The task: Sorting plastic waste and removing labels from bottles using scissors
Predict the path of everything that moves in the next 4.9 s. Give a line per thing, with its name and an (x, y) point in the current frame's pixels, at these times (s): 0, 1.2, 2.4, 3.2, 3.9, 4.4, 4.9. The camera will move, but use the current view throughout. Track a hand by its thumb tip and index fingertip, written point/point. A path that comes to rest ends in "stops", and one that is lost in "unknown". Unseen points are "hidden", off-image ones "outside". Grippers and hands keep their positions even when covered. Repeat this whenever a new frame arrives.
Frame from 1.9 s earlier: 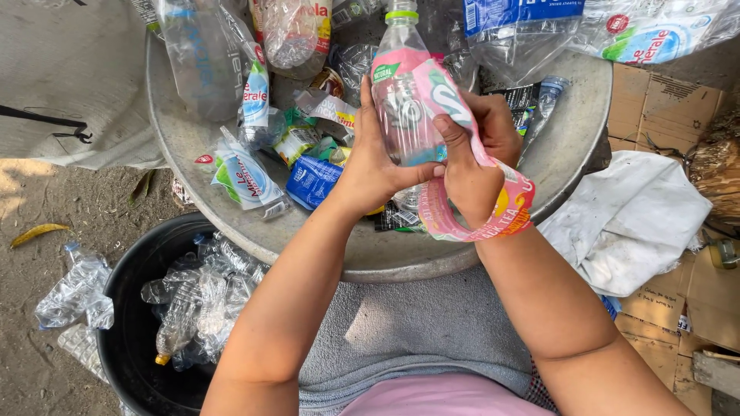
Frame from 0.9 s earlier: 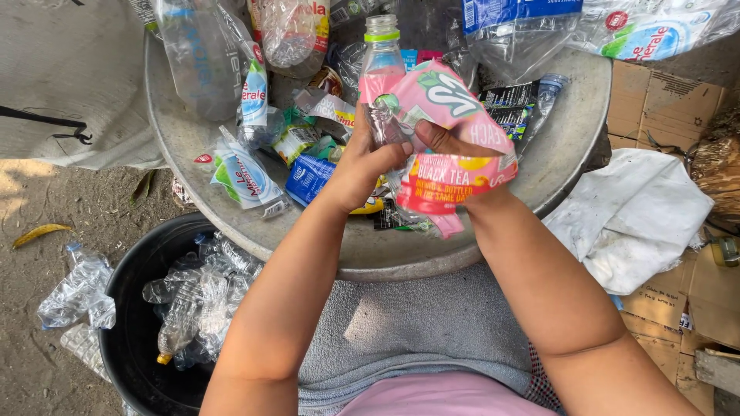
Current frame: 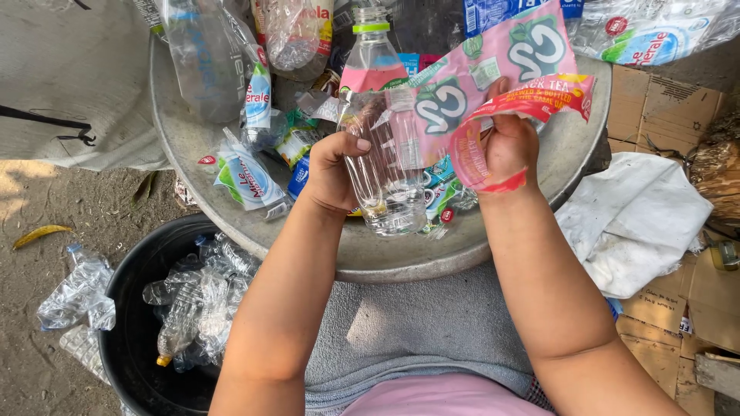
clear bottle with green neck ring: (382, 133) (394, 149) (414, 138) (301, 86) (400, 76) (408, 60) (391, 58)
pink C2 peach tea label: (491, 87) (460, 98) (531, 92) (438, 80) (457, 76) stops
left hand: (360, 153)/(384, 112) (374, 122)/(380, 101) (414, 148)/(403, 101) (276, 98)/(254, 82) (403, 129)/(389, 111) (399, 137)/(390, 101) (407, 148)/(380, 95)
right hand: (507, 91)/(497, 92) (459, 101)/(469, 93) (540, 97)/(558, 85) (460, 124)/(494, 46) (399, 149)/(402, 121) (403, 125)/(405, 117) (397, 146)/(407, 101)

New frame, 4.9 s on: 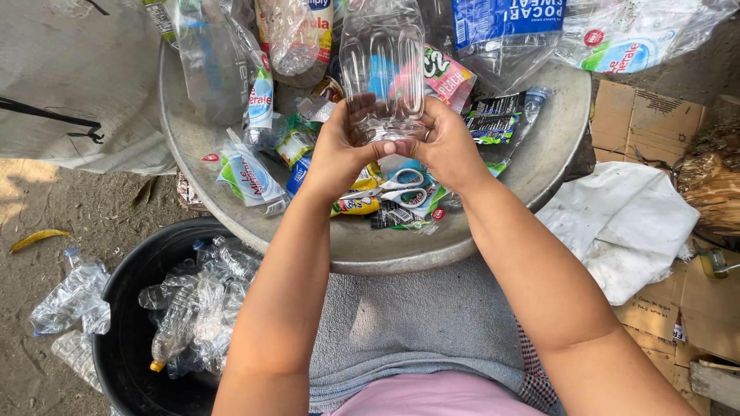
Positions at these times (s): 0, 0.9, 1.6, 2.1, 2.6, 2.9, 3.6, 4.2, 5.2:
clear bottle with green neck ring: (384, 64) (385, 62) (413, 145) (407, 163) (380, 141) (383, 104) (244, 253) hidden hidden
left hand: (398, 147)/(373, 98) (390, 120)/(378, 120) (394, 127)/(394, 122) (395, 122)/(388, 117) (353, 105)/(354, 108) (354, 115)/(351, 116) (256, 302)/(190, 263) (201, 341)/(138, 330) (302, 113)/(303, 92)
right hand: (388, 146)/(399, 104) (394, 114)/(403, 118) (414, 112)/(414, 97) (391, 122)/(388, 122) (384, 129)/(391, 107) (403, 116)/(402, 111) (295, 277)/(275, 221) (301, 380)/(271, 355) (410, 180)/(408, 181)

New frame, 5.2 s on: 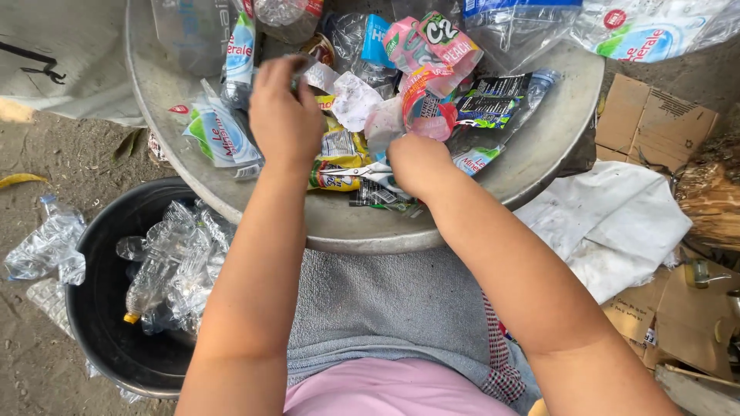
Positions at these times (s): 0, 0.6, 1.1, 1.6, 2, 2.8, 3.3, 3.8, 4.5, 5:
white-handled scissors: (379, 172) (390, 106) (386, 108) (381, 106) (384, 106) (447, 94) (370, 133) (377, 126) stops
crushed Le Minerale bottle: (239, 51) (244, 30) (326, 23) (303, 15) (301, 12) (378, 62) (301, 44) (310, 52) (306, 56) (306, 61)
left hand: (299, 83)/(303, 61) (256, 72)/(226, 58) (307, 69)/(294, 41) (291, 67)/(296, 46) (308, 75)/(298, 50) (352, 92)/(370, 77) (277, 58)/(283, 41) (281, 59)/(276, 33) (277, 59)/(253, 30) (280, 61)/(248, 32)
right hand: (404, 167)/(403, 168) (409, 131)/(401, 105) (384, 141)/(382, 127) (389, 149)/(380, 142) (383, 150)/(379, 136) (408, 108)/(437, 68) (370, 176)/(376, 169) (372, 168)/(378, 162) stops

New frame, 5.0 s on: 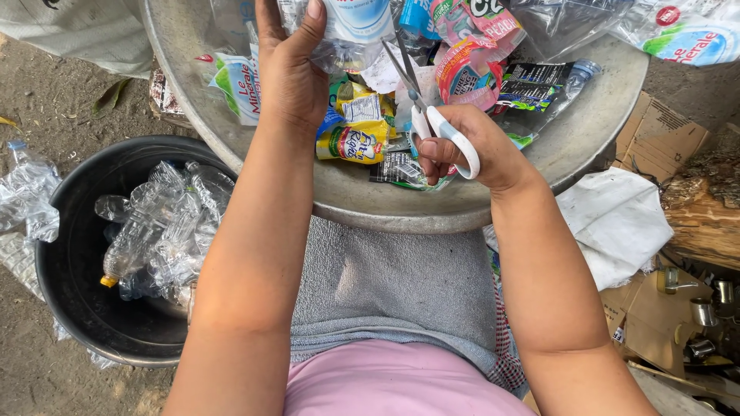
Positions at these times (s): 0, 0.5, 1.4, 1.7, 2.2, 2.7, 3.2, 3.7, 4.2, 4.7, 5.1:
white-handled scissors: (421, 106) (424, 102) (413, 108) (395, 146) (403, 139) stops
crushed Le Minerale bottle: (349, 17) (356, 5) outside outside outside (406, 15) (410, 29) (406, 29) (407, 38) (409, 31) (409, 23)
left hand: (318, 13)/outside (343, 26)/outside (278, 5)/outside (304, 12)/(311, 2) (348, 32)/(328, 2) (388, 52)/(362, 10) (392, 60)/(369, 19) (391, 61)/(365, 22) (393, 71)/(367, 30) (401, 66)/(364, 9) (403, 59)/(363, 2)
right hand: (424, 150)/(423, 151) (418, 145)/(425, 146) (432, 152)/(444, 104) (439, 147)/(426, 135) (419, 82)/(454, 33) (444, 77)/(454, 60) (440, 90)/(462, 55) (427, 98)/(458, 53) (447, 86)/(455, 65) (449, 85)/(464, 60) (442, 89)/(467, 45)

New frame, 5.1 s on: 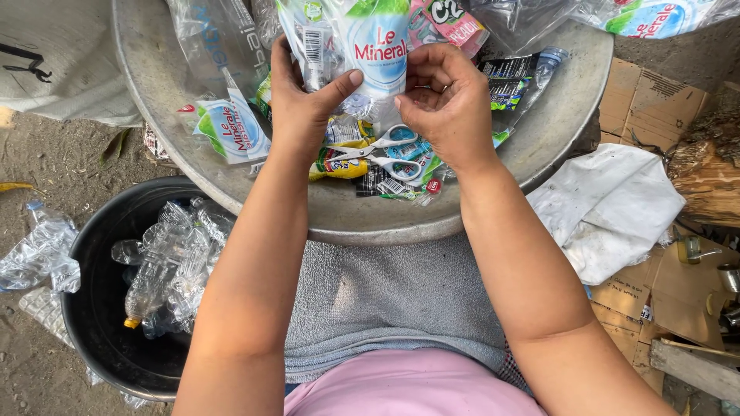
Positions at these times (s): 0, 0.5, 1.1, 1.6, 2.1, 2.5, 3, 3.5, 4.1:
crushed Le Minerale bottle: (354, 49) (354, 51) (362, 50) (355, 50) (367, 54) (373, 56) (372, 54) (389, 78) (375, 60)
left hand: (356, 82)/(308, 36) (356, 82)/(303, 30) (357, 83)/(315, 41) (347, 80)/(328, 47) (333, 95)/(364, 55) (365, 97)/(380, 84) (372, 131)/(376, 65) (383, 150)/(379, 53) (372, 137)/(368, 60)
right hand: (396, 104)/(411, 60) (404, 94)/(411, 62) (413, 87)/(422, 65) (426, 89)/(422, 53) (379, 112)/(387, 107) (411, 81)/(421, 72) (405, 99)/(404, 77) (380, 137)/(387, 93) (390, 115)/(386, 101)

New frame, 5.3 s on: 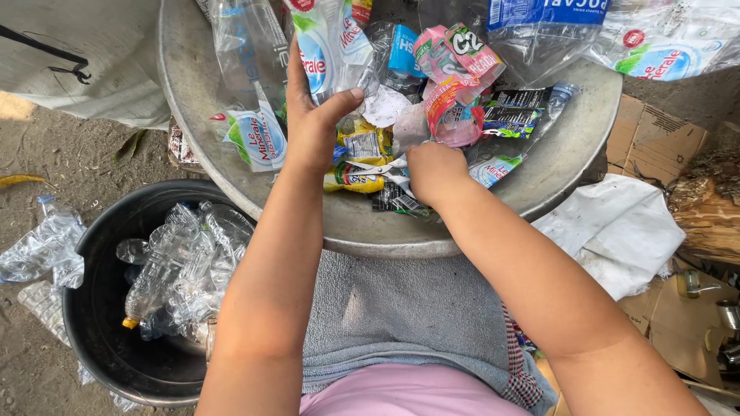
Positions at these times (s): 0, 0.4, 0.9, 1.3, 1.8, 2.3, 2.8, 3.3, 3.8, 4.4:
white-handled scissors: (388, 171) (411, 131) (409, 119) (399, 120) (375, 119) (424, 128) (409, 162) stops
crushed Le Minerale bottle: (330, 49) (311, 48) (317, 48) (322, 54) (317, 50) (305, 47) (345, 49) (411, 75) (400, 56) (375, 49)
left hand: (353, 102)/(306, 32) (346, 92)/(281, 28) (350, 88)/(274, 11) (363, 94)/(285, 18) (357, 83)/(275, 16) (339, 79)/(270, 22) (369, 101)/(331, 41) (406, 143)/(404, 54) (390, 133)/(388, 63) (363, 122)/(371, 56)
right hand: (424, 172)/(419, 168) (410, 162)/(415, 146) (445, 139)/(403, 176) (432, 140)/(398, 180) (387, 152)/(381, 171) (416, 150)/(431, 143) (422, 121)/(436, 106) (419, 127)/(427, 108) (478, 89)/(478, 79) (523, 82)/(522, 83)

